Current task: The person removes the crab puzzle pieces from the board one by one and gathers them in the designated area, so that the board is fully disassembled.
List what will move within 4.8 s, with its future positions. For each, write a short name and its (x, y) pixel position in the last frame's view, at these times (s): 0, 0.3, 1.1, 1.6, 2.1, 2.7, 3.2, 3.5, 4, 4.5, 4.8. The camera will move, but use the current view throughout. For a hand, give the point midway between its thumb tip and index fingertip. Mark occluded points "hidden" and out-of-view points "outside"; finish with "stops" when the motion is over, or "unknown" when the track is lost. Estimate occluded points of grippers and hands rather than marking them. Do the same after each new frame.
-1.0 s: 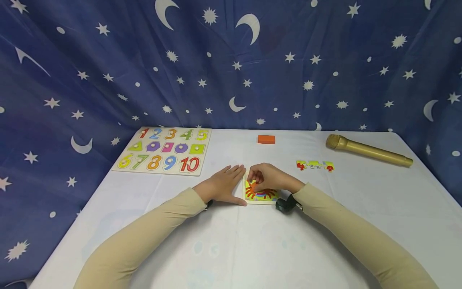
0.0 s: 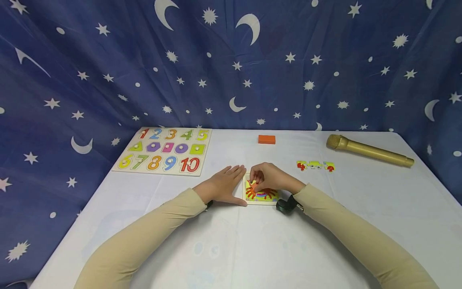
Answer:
yellow puzzle piece with crab's left upper legs: (252, 185) (252, 186) (252, 185) (260, 181) (282, 176) (304, 175) stops
right hand: (251, 187) (252, 187) (251, 187) (259, 183) (283, 178) (305, 176) (307, 176) (306, 178) (306, 177) stops

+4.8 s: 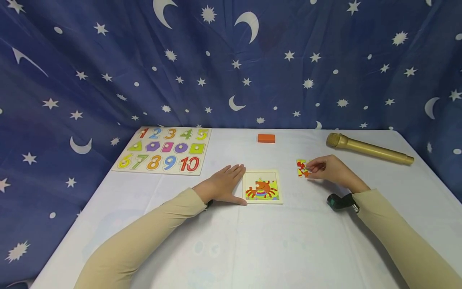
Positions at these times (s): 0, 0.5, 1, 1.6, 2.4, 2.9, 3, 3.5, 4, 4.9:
right hand: (307, 173) (290, 174) (263, 183) (259, 184) stops

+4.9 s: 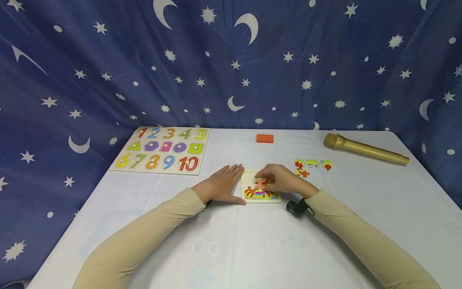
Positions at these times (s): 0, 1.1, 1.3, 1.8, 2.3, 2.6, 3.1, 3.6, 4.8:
orange crab body puzzle piece: (261, 182) (295, 171) (305, 169) (315, 171) (314, 174) (314, 175) (314, 174) (314, 174) hidden
right hand: (258, 184) (295, 171) (307, 169) (318, 173) (317, 174) (318, 176) (319, 176) (319, 176) (285, 174)

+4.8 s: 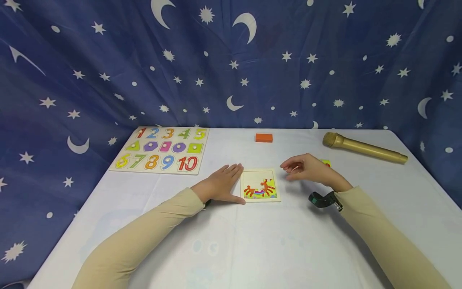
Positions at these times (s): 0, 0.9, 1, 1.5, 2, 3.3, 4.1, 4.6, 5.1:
yellow puzzle piece with crab's right upper legs: (270, 184) (270, 184) (270, 184) (270, 185) (270, 184) (270, 183) (275, 179) (316, 170) (329, 169)
right hand: (284, 174) (267, 186) (267, 186) (267, 186) (267, 185) (269, 184) (277, 180) (316, 171) (331, 170)

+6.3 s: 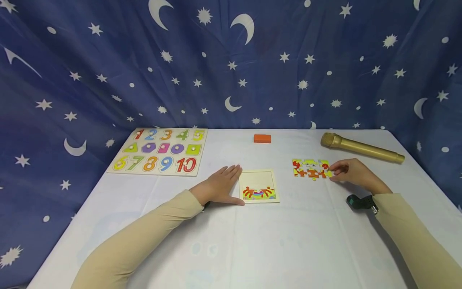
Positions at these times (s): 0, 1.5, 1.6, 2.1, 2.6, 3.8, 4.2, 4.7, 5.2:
yellow corner puzzle piece with crab's lower legs: (248, 194) (248, 194) (248, 194) (248, 194) (248, 194) (248, 193) (249, 192) (251, 189) (280, 182)
right hand: (329, 175) (266, 187) (260, 189) (250, 193) (249, 194) (249, 194) (249, 193) (251, 190) (280, 182)

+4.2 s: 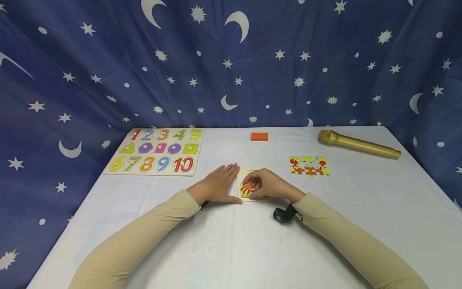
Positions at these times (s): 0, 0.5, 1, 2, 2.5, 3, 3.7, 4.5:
yellow corner puzzle piece with crab's lower legs: (246, 190) (248, 187) (277, 180) (297, 181) (297, 181) (298, 181) (298, 181) hidden
right hand: (246, 191) (248, 188) (277, 180) (299, 181) (300, 183) (301, 183) (300, 181) (260, 188)

